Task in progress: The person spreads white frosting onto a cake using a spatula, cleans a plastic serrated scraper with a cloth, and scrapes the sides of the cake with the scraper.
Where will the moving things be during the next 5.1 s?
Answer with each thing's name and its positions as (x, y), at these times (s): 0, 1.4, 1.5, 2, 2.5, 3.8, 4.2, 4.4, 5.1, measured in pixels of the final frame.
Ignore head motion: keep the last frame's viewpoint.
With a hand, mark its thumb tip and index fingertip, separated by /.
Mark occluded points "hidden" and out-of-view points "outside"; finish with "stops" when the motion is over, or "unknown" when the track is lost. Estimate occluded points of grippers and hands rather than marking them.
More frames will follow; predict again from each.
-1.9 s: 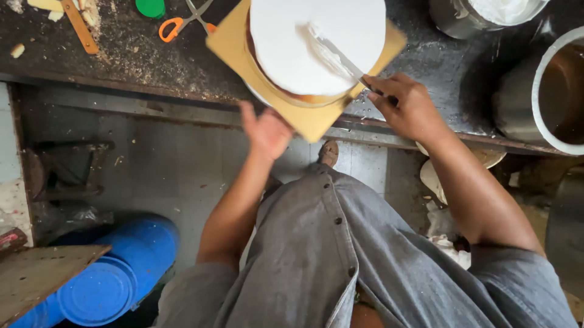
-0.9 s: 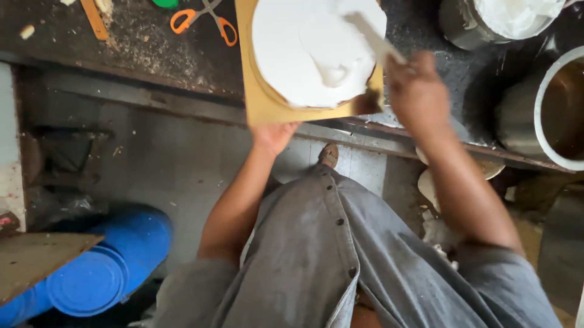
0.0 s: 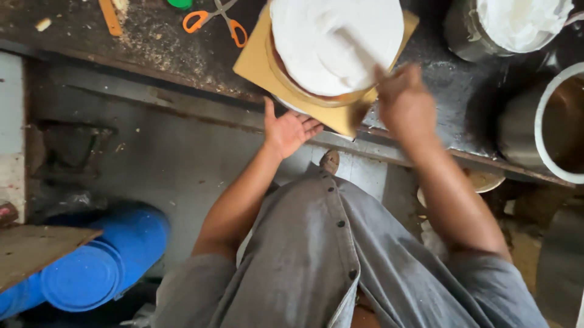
long metal spatula with black handle: (370, 62) (425, 48) (424, 43) (424, 58) (423, 39) (417, 34) (423, 27) (401, 58) (377, 69)
left hand: (262, 98)/(308, 100) (249, 59)/(263, 46) (255, 67)/(258, 51) (238, 26)/(254, 31) (253, 46)/(262, 45) (256, 57)/(267, 54) (235, 83)/(283, 83) (249, 99)/(297, 94) (273, 97)/(317, 102)
right hand: (382, 84)/(377, 73) (396, 73)/(395, 75) (399, 70)/(399, 71) (398, 74)/(394, 70) (393, 61)/(388, 56) (397, 44)/(395, 39) (440, 61)/(443, 37) (416, 86)/(416, 66) (395, 94)/(390, 76)

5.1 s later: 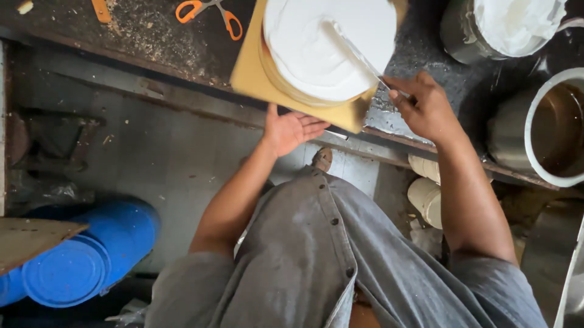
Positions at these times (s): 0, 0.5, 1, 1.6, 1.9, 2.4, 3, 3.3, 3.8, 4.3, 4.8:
long metal spatula with black handle: (372, 69) (370, 76) (369, 73) (370, 77) (371, 80) (372, 78) (372, 80) (377, 56) (389, 72) (383, 45) (353, 87)
left hand: (266, 94)/(312, 101) (234, 96)/(277, 88) (261, 94)/(306, 98) (237, 90)/(283, 84) (237, 90)/(278, 82) (271, 100)/(310, 106) (242, 96)/(272, 85) (247, 93)/(291, 94) (236, 90)/(284, 89) (250, 95)/(291, 95) (245, 91)/(285, 84)
right hand: (390, 95)/(386, 77) (387, 95)/(382, 79) (385, 95)/(382, 78) (385, 99)/(384, 82) (386, 103)/(386, 85) (384, 100)/(385, 82) (384, 104)/(384, 86) (382, 82)/(383, 65) (402, 91)/(403, 74) (387, 81)/(388, 65) (376, 111)/(372, 92)

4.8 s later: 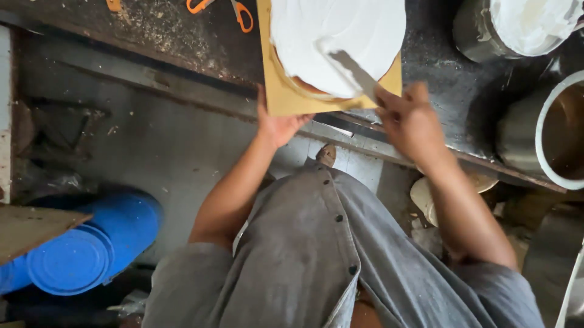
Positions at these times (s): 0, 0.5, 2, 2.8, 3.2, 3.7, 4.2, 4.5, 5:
long metal spatula with black handle: (367, 83) (396, 73) (385, 81) (383, 79) (380, 74) (366, 87) (384, 58) (370, 69) (398, 74)
left hand: (257, 84)/(296, 79) (265, 92)/(307, 94) (275, 92)/(316, 94) (256, 92)/(297, 84) (263, 91)/(304, 83) (261, 89)/(304, 88) (258, 88)/(298, 87) (262, 88)/(298, 81) (253, 82)/(296, 72)
right hand: (389, 108)/(386, 88) (397, 111)/(399, 91) (396, 106)/(397, 86) (395, 104)/(394, 89) (394, 98)/(392, 81) (379, 105)/(376, 87) (393, 94)/(392, 75) (388, 98)/(387, 78) (407, 101)/(408, 83)

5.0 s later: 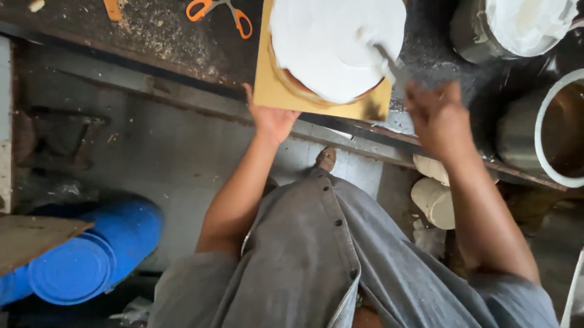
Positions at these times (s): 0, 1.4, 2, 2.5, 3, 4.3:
long metal spatula with black handle: (396, 73) (382, 71) (377, 74) (401, 51) (384, 56) (371, 67)
left hand: (250, 82)/(293, 71) (269, 85)/(311, 86) (287, 95)/(322, 101) (246, 84)/(286, 79) (226, 54)/(277, 58) (292, 93)/(324, 99)
right hand: (404, 100)/(406, 82) (395, 100)/(394, 82) (389, 102)/(386, 83) (401, 80)/(404, 59) (399, 88)/(401, 64) (385, 95)/(383, 76)

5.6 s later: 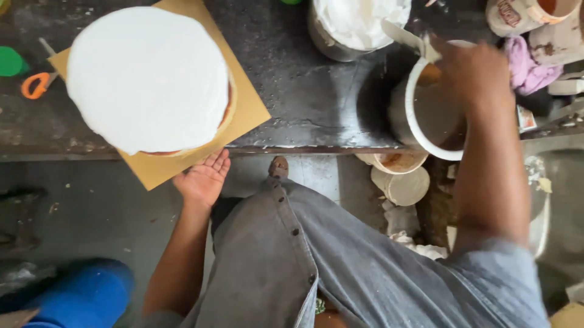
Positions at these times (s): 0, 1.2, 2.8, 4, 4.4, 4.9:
white frosted cake on square gold board: (151, 84) (160, 86) (167, 100) (168, 82) stops
long metal spatula with black handle: (420, 46) (399, 49) (74, 159) hidden (362, 29) (330, 53)
left hand: (173, 159)/(209, 145) (128, 191)/(183, 160) (106, 162)/(164, 137) (119, 160)/(152, 142) (143, 157)/(150, 143) (146, 159)/(146, 145)
right hand: (440, 76)/(437, 42) (383, 33)/(371, 19) (94, 152)/(91, 150) unknown

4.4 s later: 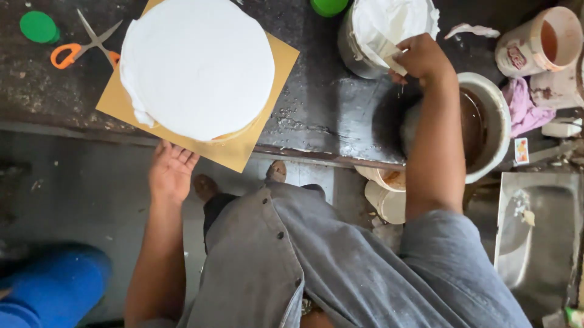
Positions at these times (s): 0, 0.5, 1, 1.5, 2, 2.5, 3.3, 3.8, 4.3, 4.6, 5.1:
white frosted cake on square gold board: (197, 71) (198, 72) (220, 68) (210, 77) (205, 78) (204, 73) (214, 70) (204, 68) (202, 70) (206, 66) (211, 67)
long metal spatula with black handle: (391, 55) (364, 72) (174, 115) (80, 111) (88, 105) (111, 124) (327, 62) (405, 39) (390, 65) (368, 61) (202, 93)
left hand: (164, 142)/(172, 130) (165, 145)/(166, 131) (168, 125)/(182, 116) (182, 127)/(197, 119) (164, 127)/(192, 119) (154, 127)/(190, 119) (144, 135)/(175, 124) (164, 148)/(165, 135) (166, 150)/(166, 138) (160, 149)/(164, 136) (133, 137)/(166, 123)
right hand: (396, 58)/(392, 59) (370, 75)/(360, 61) (223, 130)/(199, 115) (115, 110)/(116, 101) (119, 106)/(119, 102) (136, 115)/(126, 111) unknown

